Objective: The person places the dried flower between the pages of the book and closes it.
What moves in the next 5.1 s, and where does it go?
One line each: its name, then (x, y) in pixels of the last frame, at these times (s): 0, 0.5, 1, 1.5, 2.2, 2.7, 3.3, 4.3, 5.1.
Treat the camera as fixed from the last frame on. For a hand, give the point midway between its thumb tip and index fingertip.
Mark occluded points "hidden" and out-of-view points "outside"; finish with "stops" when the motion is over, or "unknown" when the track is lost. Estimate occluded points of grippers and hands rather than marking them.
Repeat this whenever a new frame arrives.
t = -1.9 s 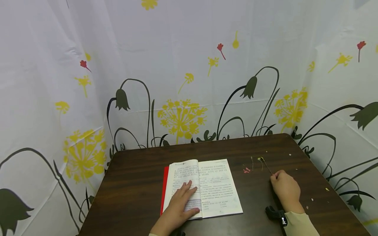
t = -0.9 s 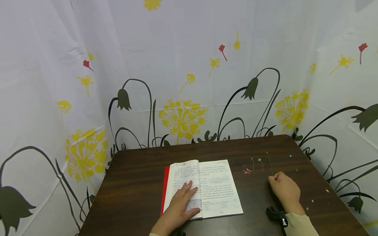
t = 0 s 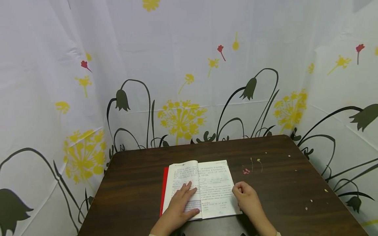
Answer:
long-stemmed yellow dried flower: (228, 178) (207, 182) (206, 188) (206, 187) (200, 184) stops
right hand: (226, 189) (205, 198) (203, 195) (200, 198) (195, 200) (196, 200) (219, 198) (221, 182) (204, 188)

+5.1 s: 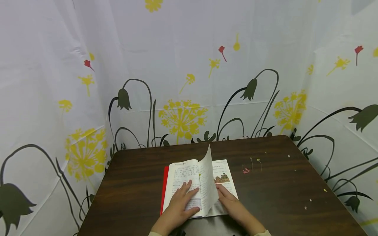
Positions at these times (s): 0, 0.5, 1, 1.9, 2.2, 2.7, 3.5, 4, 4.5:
left hand: (192, 197) (186, 191) unknown
right hand: (205, 187) (196, 201) (194, 207) (195, 202) (196, 203) (214, 180) (240, 164) (239, 169) (240, 171)

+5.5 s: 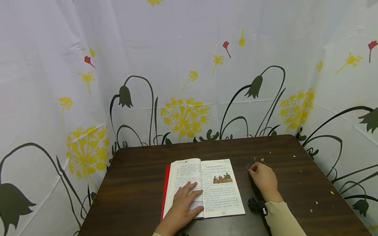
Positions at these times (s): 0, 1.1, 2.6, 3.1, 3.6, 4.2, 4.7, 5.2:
pink dried flower sprig: (248, 168) (244, 165) (205, 189) stops
right hand: (241, 169) (237, 167) (215, 192) (223, 199) (222, 199) (226, 184) unknown

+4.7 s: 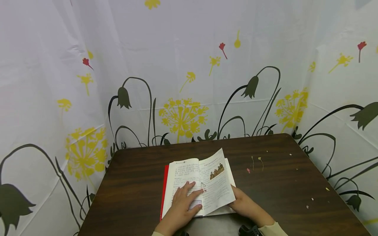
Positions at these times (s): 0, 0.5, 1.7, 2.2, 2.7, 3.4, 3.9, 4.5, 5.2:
left hand: (196, 197) (197, 200) (181, 184) (167, 186) (184, 187) (185, 194) stops

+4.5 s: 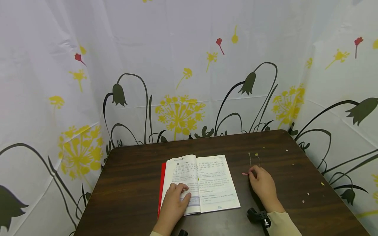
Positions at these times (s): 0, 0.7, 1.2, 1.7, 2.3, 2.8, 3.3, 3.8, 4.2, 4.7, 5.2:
small pink dried petal: (245, 174) (244, 173) (240, 172) (206, 175) (200, 178) (200, 178) (200, 178) (200, 178) (200, 178) (200, 178) hidden
left hand: (183, 191) (183, 191) (189, 192) (191, 193) (191, 192) (190, 193) (192, 196) (191, 193) (191, 193) (187, 188) (171, 186)
right hand: (240, 172) (239, 174) (234, 173) (200, 175) (201, 173) (217, 193) (220, 193) (218, 190) (220, 173) (202, 192) (193, 209)

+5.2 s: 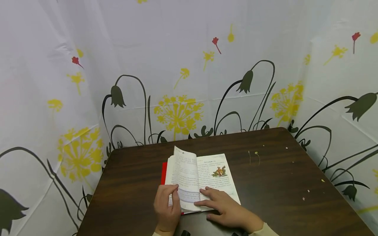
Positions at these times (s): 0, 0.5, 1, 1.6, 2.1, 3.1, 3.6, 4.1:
left hand: (171, 186) (193, 192) (195, 193) stops
right hand: (194, 208) (195, 209) (201, 201) (240, 168) (253, 165) (254, 166) (254, 162) (254, 157)

